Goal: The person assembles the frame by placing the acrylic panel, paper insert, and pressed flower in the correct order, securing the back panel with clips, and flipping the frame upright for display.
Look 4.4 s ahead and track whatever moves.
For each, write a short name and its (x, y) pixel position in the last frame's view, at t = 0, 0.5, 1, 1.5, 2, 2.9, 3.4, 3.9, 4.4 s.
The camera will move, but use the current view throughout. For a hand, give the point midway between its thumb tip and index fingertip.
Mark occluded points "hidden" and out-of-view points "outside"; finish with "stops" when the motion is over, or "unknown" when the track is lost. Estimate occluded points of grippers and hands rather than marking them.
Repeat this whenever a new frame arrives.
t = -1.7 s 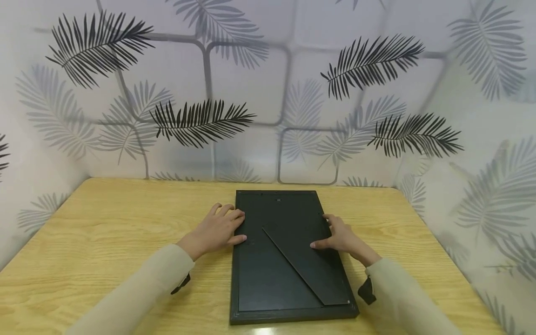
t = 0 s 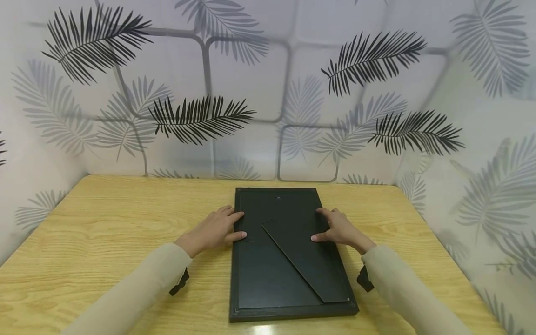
left hand: (248, 219) (248, 219) (249, 219) (248, 218) (253, 208) (267, 196) (268, 197) stops

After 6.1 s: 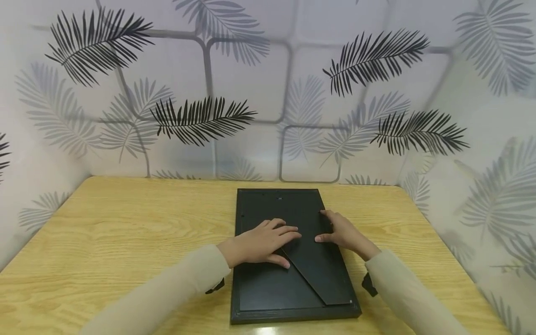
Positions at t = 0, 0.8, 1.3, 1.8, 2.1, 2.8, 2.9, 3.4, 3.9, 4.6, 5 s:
left hand: (295, 243) (295, 245) (296, 244) (296, 237) (292, 231) (282, 223) stops
right hand: (316, 220) (321, 225) (328, 236) (331, 241) (333, 244) (334, 245) (334, 243) (330, 243) (329, 255) (322, 265) (323, 263)

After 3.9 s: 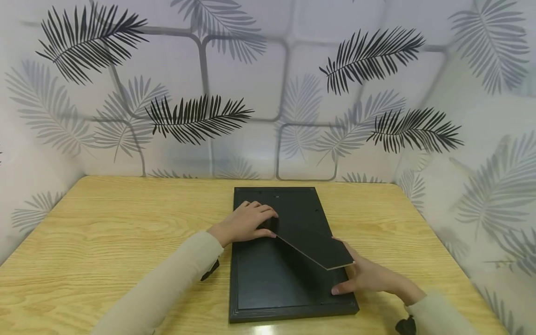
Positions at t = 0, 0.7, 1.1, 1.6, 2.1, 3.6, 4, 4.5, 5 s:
right hand: (326, 253) (319, 263) (321, 261) (331, 245) (328, 240) (311, 256) (310, 256) (309, 258) (310, 266)

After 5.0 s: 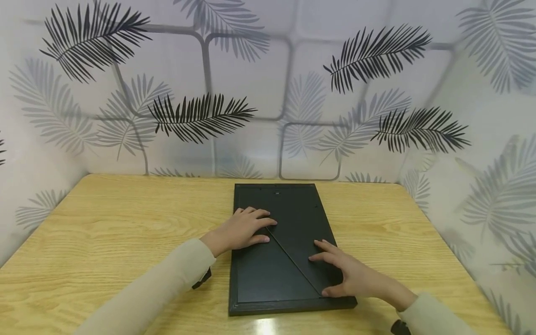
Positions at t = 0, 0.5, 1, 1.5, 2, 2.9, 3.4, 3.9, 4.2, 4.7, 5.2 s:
left hand: (275, 226) (274, 226) (275, 226) (275, 227) (275, 226) (279, 237) (286, 261) (299, 287) (305, 293) stops

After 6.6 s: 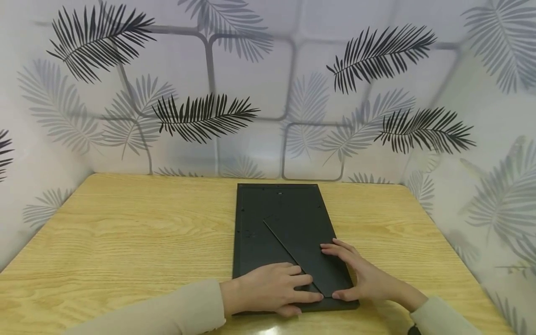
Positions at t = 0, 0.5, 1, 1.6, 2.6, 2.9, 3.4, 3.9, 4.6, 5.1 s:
left hand: (310, 295) (309, 294) (308, 293) (308, 292) (308, 293) (306, 292) (298, 268) (256, 215) (249, 221) (251, 221)

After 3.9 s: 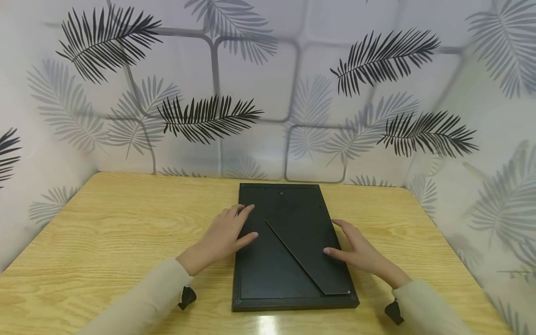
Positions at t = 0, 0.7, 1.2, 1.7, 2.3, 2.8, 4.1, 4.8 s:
black picture frame with kickstand: (286, 238) (286, 239) (286, 239) (287, 234) (288, 212) (287, 196) (280, 180) (279, 179)
left hand: (259, 216) (252, 221) (253, 222) (253, 217) (251, 199) (246, 186) (234, 171) (233, 171)
right hand: (325, 228) (322, 226) (322, 226) (322, 222) (326, 206) (329, 196) (320, 184) (324, 192)

